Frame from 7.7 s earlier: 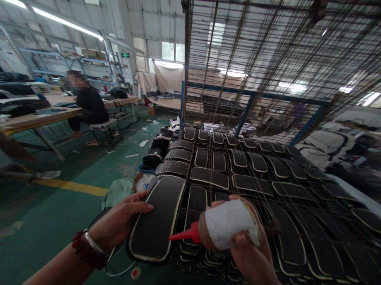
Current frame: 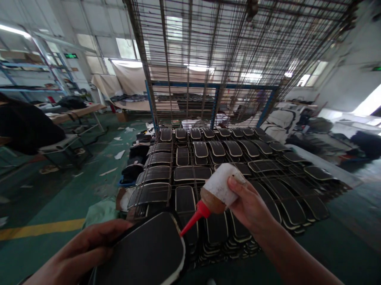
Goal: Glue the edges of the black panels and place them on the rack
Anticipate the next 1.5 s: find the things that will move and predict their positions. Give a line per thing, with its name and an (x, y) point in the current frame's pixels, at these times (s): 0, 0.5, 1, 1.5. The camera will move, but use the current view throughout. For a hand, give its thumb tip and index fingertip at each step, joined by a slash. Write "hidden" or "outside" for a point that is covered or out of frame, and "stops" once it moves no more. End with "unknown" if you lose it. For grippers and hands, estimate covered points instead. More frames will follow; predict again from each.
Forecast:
glue bottle with red nozzle: (219, 191) (221, 185) (217, 192) (205, 210)
black panel with pale edging: hidden (146, 236) (142, 242) (138, 248)
right hand: (230, 179)/(223, 175) (232, 175)/(227, 175) (227, 182)/(224, 181) (216, 200)/(215, 189)

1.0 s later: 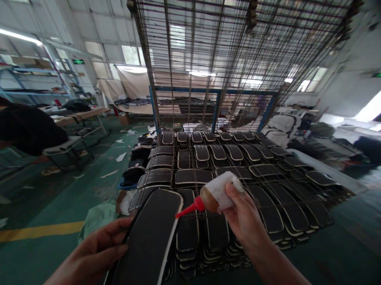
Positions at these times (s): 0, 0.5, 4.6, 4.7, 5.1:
glue bottle with red nozzle: (218, 194) (207, 212) hidden hidden (198, 199)
black panel with pale edging: (144, 243) (140, 248) (116, 238) (122, 245) (135, 232)
right hand: (228, 184)/(225, 184) (217, 201)/(216, 191) unknown

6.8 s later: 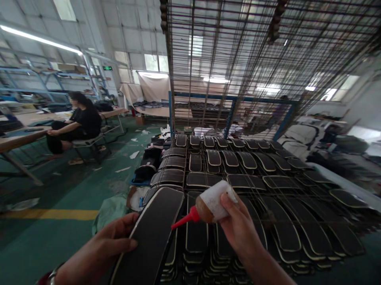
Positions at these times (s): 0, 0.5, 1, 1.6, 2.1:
glue bottle with red nozzle: (213, 203) (208, 220) (205, 237) (195, 201) (188, 196)
black panel with pale edging: (151, 236) (144, 246) (140, 235) (146, 227) (153, 234)
left hand: (141, 243)/(154, 222) (143, 234)/(152, 215) (138, 223)/(143, 208) (143, 221)/(146, 207) (153, 230)/(158, 210)
right hand: (224, 195)/(222, 189) (220, 215)/(217, 195) (220, 245)/(216, 205) (204, 193)/(200, 191) (194, 190)/(197, 179)

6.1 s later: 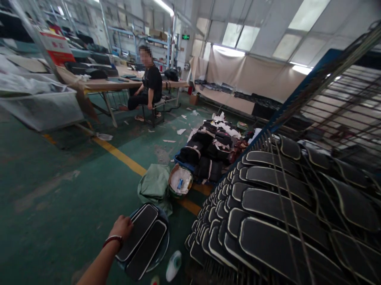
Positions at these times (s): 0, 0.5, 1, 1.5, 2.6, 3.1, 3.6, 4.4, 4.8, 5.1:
black panel with pale edging: (137, 231) (123, 259) hidden hidden hidden hidden hidden hidden hidden hidden
left hand: (134, 224)/(132, 224) (115, 266)/(112, 262) unknown

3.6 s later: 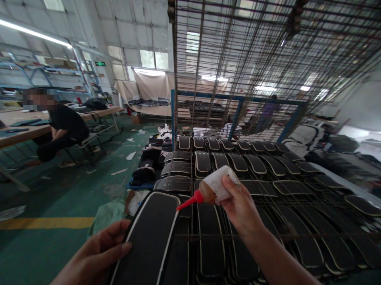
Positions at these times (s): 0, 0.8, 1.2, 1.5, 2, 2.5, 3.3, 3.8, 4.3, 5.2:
glue bottle with red nozzle: (215, 187) (202, 222) (201, 243) (205, 238) (209, 226) (199, 225) (168, 238) (170, 238) (179, 255) (227, 196)
black panel with pale edging: (147, 242) (132, 262) (125, 264) (127, 254) (129, 239) (126, 238) (140, 207) (142, 221) (145, 243) hidden
left hand: (136, 245)/(136, 228) (133, 235)/(130, 220) (125, 232)/(124, 223) unknown
right hand: (225, 177)/(223, 177) (212, 212)/(211, 198) (215, 240)/(209, 207) (220, 234)/(213, 204) (222, 224)/(221, 201) (213, 222)/(213, 200) (182, 226)/(167, 220) (186, 220)/(173, 214) (183, 233)/(173, 229) (239, 190)/(234, 177)

